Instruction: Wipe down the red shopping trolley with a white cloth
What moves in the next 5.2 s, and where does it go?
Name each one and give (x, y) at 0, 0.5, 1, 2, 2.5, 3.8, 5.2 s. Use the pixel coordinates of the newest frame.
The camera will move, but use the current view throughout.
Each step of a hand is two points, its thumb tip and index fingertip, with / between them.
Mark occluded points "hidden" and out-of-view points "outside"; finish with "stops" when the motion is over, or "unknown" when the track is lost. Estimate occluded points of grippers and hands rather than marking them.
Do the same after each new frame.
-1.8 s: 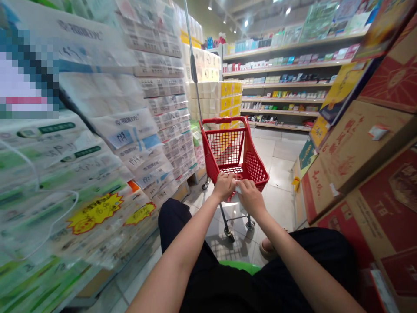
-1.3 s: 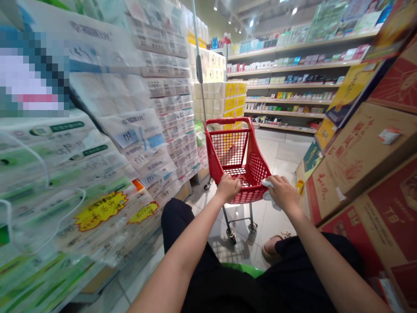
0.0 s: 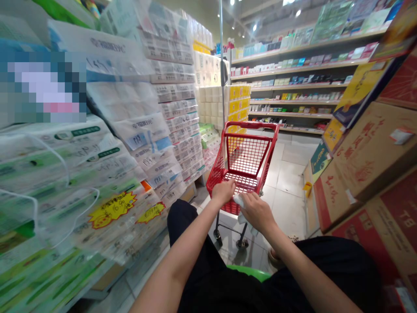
red shopping trolley: (242, 170) (243, 171) (244, 171) (247, 171) (251, 173) (252, 173) (258, 172)
white cloth: (238, 201) (260, 182) (256, 205) (256, 191) (245, 191) (251, 189) (243, 183)
left hand: (233, 184)/(233, 186) (239, 192)/(238, 191) (239, 194)/(237, 197) (228, 191)/(229, 193) (224, 184)/(226, 190) (237, 198)/(231, 201) (235, 193)/(232, 188)
right hand: (244, 205)/(241, 199) (261, 180)/(259, 175) (250, 202)/(250, 197) (252, 187)/(251, 182) (244, 188)/(245, 184) (252, 186)/(247, 179) (243, 185)/(242, 181)

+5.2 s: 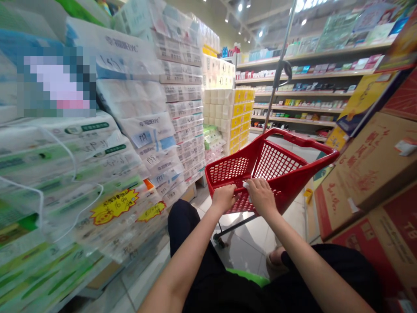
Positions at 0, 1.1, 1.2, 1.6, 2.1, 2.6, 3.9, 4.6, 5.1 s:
red shopping trolley: (263, 176) (267, 178) (266, 177) (268, 178) (268, 177) (271, 177) (272, 177) stops
white cloth: (248, 186) (264, 196) (276, 188) (239, 190) (276, 197) (251, 205) (246, 205) (249, 205) (291, 197)
right hand: (248, 188)/(246, 184) (267, 191)/(260, 183) (279, 187)/(274, 179) (243, 199)/(236, 190) (284, 188)/(286, 184) (253, 200)/(249, 193) (246, 198)/(241, 189) (252, 197)/(246, 189) (292, 186)/(289, 180)

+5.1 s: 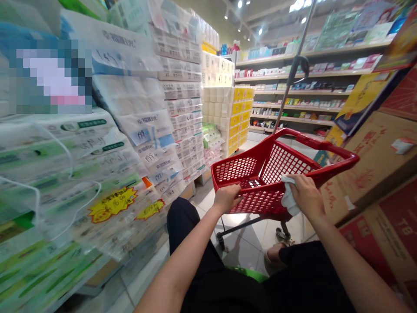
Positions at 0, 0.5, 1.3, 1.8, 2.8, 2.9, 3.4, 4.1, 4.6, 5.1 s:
white cloth: (289, 195) (248, 205) (248, 204) (249, 206) (246, 196) (237, 200) (224, 194) (214, 192) (233, 194) (245, 188)
left hand: (242, 198)/(239, 193) (238, 199)/(240, 180) (246, 196)/(246, 186) (246, 188)/(246, 188) (245, 196)/(247, 190) (236, 197)/(239, 191) (257, 187)/(256, 188) (249, 189)/(245, 189) (240, 196)/(238, 187) (248, 189)/(247, 178)
right hand: (290, 184)/(287, 178) (246, 196)/(240, 189) (262, 181)/(255, 175) (264, 185)/(266, 188) (264, 185)/(263, 189) stops

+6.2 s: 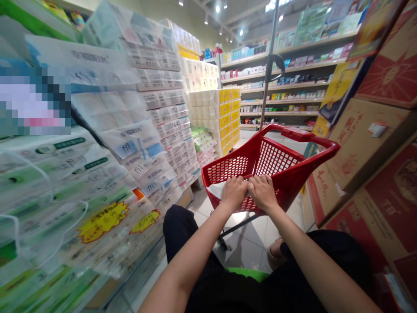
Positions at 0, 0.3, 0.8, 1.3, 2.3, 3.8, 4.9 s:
red shopping trolley: (260, 174) (260, 174) (254, 173) (245, 172) (247, 171) (242, 171) (241, 172)
white cloth: (218, 189) (218, 197) (225, 201) (228, 206) (224, 200) (233, 203) (239, 207)
left hand: (248, 186)/(246, 187) (225, 195)/(225, 193) (228, 199)/(224, 199) (239, 204)/(238, 197) (239, 203)/(239, 197) (246, 204)/(245, 199) (244, 208)/(240, 203)
right hand: (251, 184)/(250, 186) (251, 185)/(249, 186) (252, 182)/(252, 184) (241, 188)/(241, 192) (243, 200)/(246, 205) (247, 198)/(249, 203) (266, 195)/(267, 201)

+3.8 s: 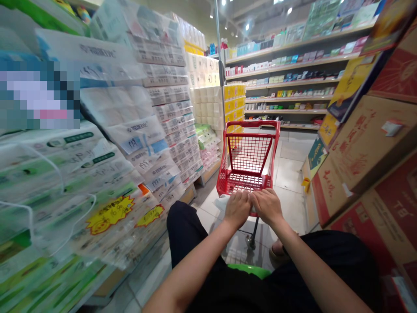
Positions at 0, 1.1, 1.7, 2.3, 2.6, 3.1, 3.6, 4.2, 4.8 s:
red shopping trolley: (248, 170) (247, 171) (236, 170) (232, 173) (235, 172) stops
white cloth: (237, 201) (243, 205) (228, 206) (234, 208) (235, 205) (223, 187) (232, 200) (237, 203) (224, 183)
left hand: (251, 203)/(250, 197) (249, 206)/(245, 201) (248, 207)/(247, 200) (237, 211)/(238, 202) (240, 207)/(239, 199) (228, 185)/(230, 182) (239, 201)/(240, 194) (247, 199)/(247, 194) (231, 179)/(232, 177)
right hand: (252, 196)/(254, 202) (272, 194)/(272, 200) (250, 197)/(251, 202) (253, 198)/(255, 204) (248, 196)/(250, 203) (245, 196)/(246, 202) (248, 198)/(249, 204) (252, 194)/(254, 202) (260, 193)/(263, 202)

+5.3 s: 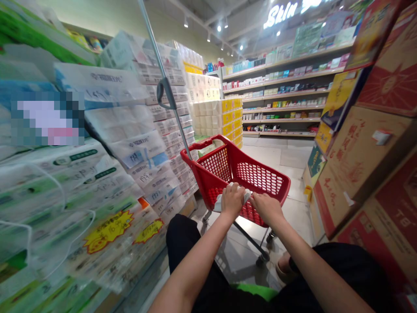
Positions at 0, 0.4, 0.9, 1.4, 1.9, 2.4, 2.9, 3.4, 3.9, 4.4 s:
white cloth: (229, 199) (230, 194) (238, 198) (228, 194) (231, 198) (241, 205) (219, 193) (229, 200) (220, 195) (220, 184)
left hand: (245, 194)/(245, 190) (238, 191)/(239, 186) (245, 196)/(246, 190) (237, 190)/(237, 186) (236, 195)/(241, 191) (250, 201)/(251, 196) (225, 191)/(228, 184) (233, 200)/(239, 191) (224, 193)/(228, 186) (223, 188)/(228, 181)
right hand: (251, 199)/(254, 200) (251, 200)/(256, 199) (252, 200)/(254, 199) (253, 201)/(259, 201) (263, 205)/(270, 204) (259, 204)/(262, 205) (255, 205)/(261, 205) (252, 206)/(257, 205) (251, 206)/(255, 206) (254, 217)/(262, 216)

